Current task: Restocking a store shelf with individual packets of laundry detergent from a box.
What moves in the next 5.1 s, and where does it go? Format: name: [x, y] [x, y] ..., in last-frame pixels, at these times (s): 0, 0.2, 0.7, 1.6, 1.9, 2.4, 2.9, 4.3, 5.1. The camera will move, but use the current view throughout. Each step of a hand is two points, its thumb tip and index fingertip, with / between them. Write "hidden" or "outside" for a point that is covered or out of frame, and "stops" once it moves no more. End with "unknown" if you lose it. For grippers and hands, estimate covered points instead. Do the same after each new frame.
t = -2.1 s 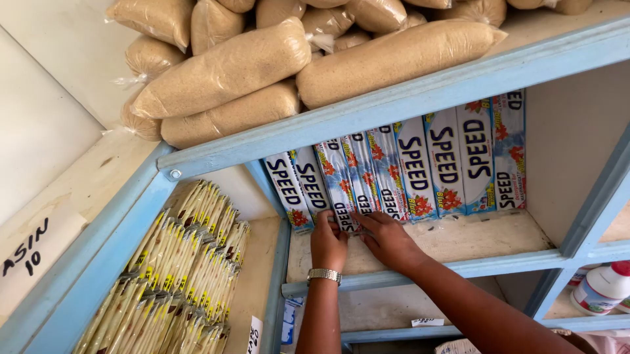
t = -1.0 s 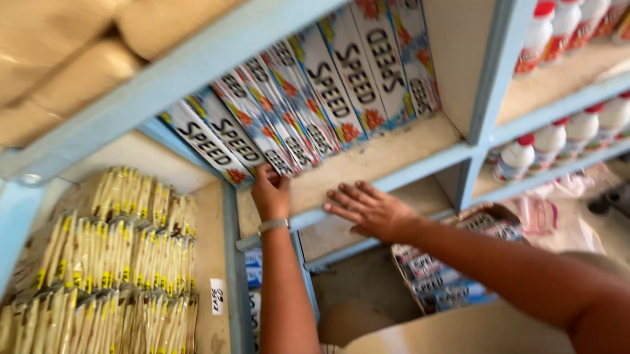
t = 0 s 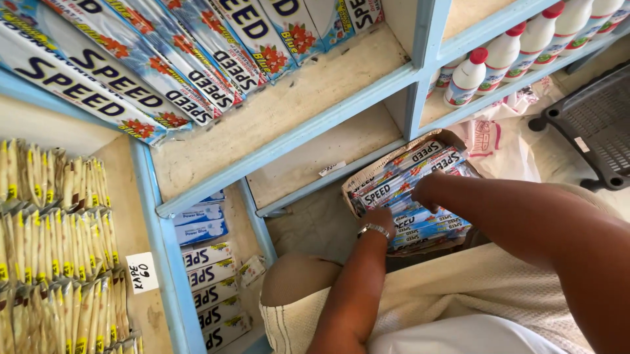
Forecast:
Speed detergent packet: hidden hidden [407, 201] [416, 193] [386, 190] [352, 171] [364, 135] [213, 117] [66, 127]
left hand: [391, 226]/[387, 214] [393, 230]/[387, 215] [392, 222]/[389, 215] [381, 181]/[375, 173] [368, 164]/[357, 155] [348, 160]/[343, 149] [366, 186]/[361, 166] [255, 179]/[215, 139] [141, 142]/[93, 123]
right hand: [440, 211]/[418, 203] [442, 215]/[424, 206] [443, 219]/[411, 211] [408, 192]/[397, 181] [389, 181]/[385, 175] [365, 167]/[356, 158] [376, 117]/[368, 109] [313, 164]/[302, 134] [201, 183]/[157, 144]

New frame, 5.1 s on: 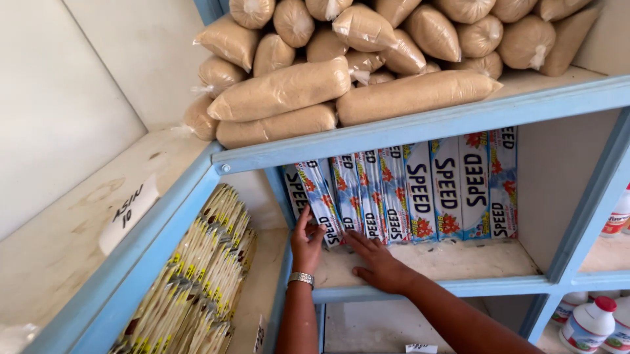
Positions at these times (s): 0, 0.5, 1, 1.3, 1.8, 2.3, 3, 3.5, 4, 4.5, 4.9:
Speed detergent packet: [320, 202] [325, 200] [325, 197] [326, 195] [341, 191] [357, 184] stops
left hand: [326, 228]/[308, 205] [326, 226]/[314, 204] [326, 224]/[315, 200] [328, 225]/[318, 199] [336, 223]/[325, 195] [350, 228]/[333, 206] [367, 312]/[364, 284] [375, 303]/[371, 281] [343, 301]/[340, 303] stops
right hand: [356, 272]/[346, 232] [350, 274]/[340, 239] [350, 271]/[342, 237] [350, 272]/[344, 239] [364, 283]/[367, 259] [382, 322]/[371, 270] [487, 322]/[479, 279] [577, 327]/[564, 305] outside outside outside

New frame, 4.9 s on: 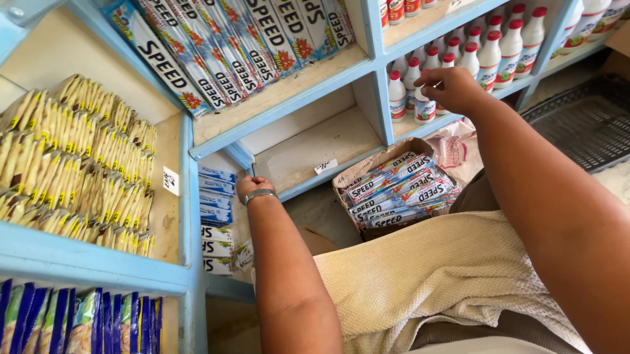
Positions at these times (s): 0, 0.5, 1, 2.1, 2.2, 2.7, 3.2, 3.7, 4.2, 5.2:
Speed detergent packet: [392, 180] [392, 180] [392, 180] [392, 180] [392, 180] [394, 185] [395, 182] [356, 137] [263, 90] [188, 92]
left hand: [250, 176]/[249, 178] [268, 99]/[262, 93] [343, 170]/[345, 159] [368, 205]/[366, 188] [367, 204]/[367, 189] [362, 213]/[366, 205] [365, 202]/[365, 193] [318, 132]/[321, 133] [233, 91]/[217, 72] [210, 122]/[193, 113]
right hand: [425, 92]/[418, 84] [427, 95]/[419, 86] [415, 137]/[406, 131] [429, 173]/[413, 164] [430, 172]/[413, 164] [427, 176]/[414, 173] [423, 168]/[419, 166] [392, 140]/[387, 148] [310, 108]/[308, 113] [225, 120]/[219, 104]

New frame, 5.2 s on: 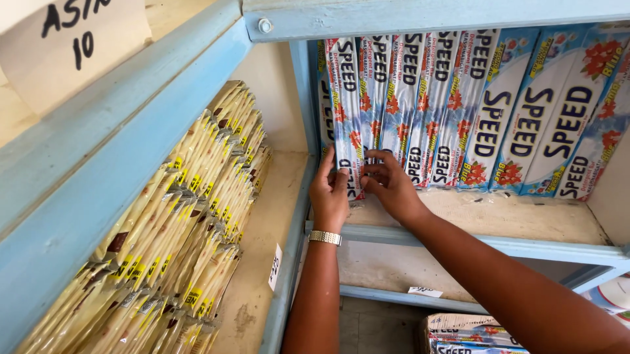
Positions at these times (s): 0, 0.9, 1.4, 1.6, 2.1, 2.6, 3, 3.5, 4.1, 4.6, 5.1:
Speed detergent packet: [345, 120] [345, 111] [343, 108] [343, 111] [345, 115] [344, 112] [344, 110] [342, 106] stops
left hand: [345, 169]/[332, 146] [345, 188]/[328, 144] [345, 181]/[333, 171] [343, 178]/[331, 169] [348, 178]/[332, 160] [352, 179]/[333, 161] [347, 178]/[334, 157] [347, 184]/[345, 142] [345, 179]/[327, 142] [350, 178]/[330, 151] [385, 238]/[370, 205]
right hand: [365, 177]/[368, 153] [364, 193]/[364, 152] [363, 192]/[359, 156] [363, 198]/[355, 162] [363, 206]/[354, 166] [364, 205]/[352, 167] [363, 201]/[354, 162] [371, 186]/[373, 146] [364, 201]/[371, 163] [450, 281]/[440, 235] outside

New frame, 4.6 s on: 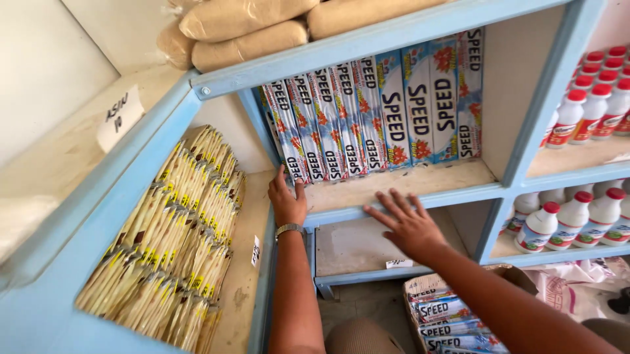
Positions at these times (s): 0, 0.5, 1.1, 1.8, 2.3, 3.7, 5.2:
left hand: [300, 181]/[280, 166] [324, 213]/[305, 192] [355, 256]/[374, 231] [384, 250]/[398, 238] [390, 280]/[400, 272] [399, 316]/[412, 322] [431, 337]/[432, 321]
right hand: [380, 232]/[364, 203] [505, 226]/[521, 183] [582, 215]/[610, 188] [620, 235]/[620, 211] [517, 281]/[495, 266] [515, 289]/[502, 276] [506, 317]/[490, 305]

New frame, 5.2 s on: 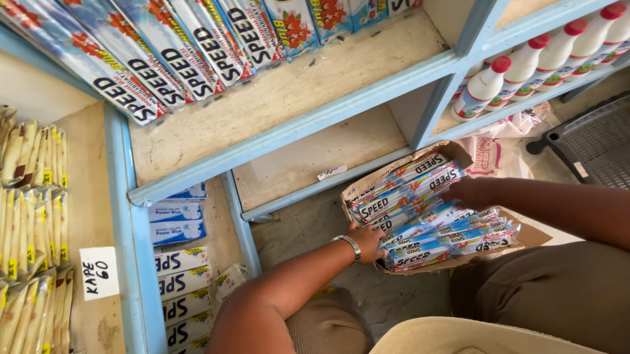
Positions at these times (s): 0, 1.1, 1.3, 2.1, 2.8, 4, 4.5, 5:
Speed detergent packet: [418, 218] [407, 191] [401, 182] [375, 175] [319, 173] [264, 174] [255, 175] [254, 175]
left hand: [385, 255]/[384, 236] [329, 166]/[331, 158] [321, 157]/[321, 144] [382, 195]/[364, 170] [319, 183]/[309, 162] [283, 197]/[251, 187] [275, 198]/[244, 189] [268, 194]/[248, 187]
right hand: [456, 211]/[440, 202] [455, 211]/[433, 198] [454, 206]/[425, 193] [409, 199]/[396, 188] [345, 194]/[343, 189] [280, 217]/[275, 205] [280, 222]/[276, 206] [290, 222]/[284, 208]

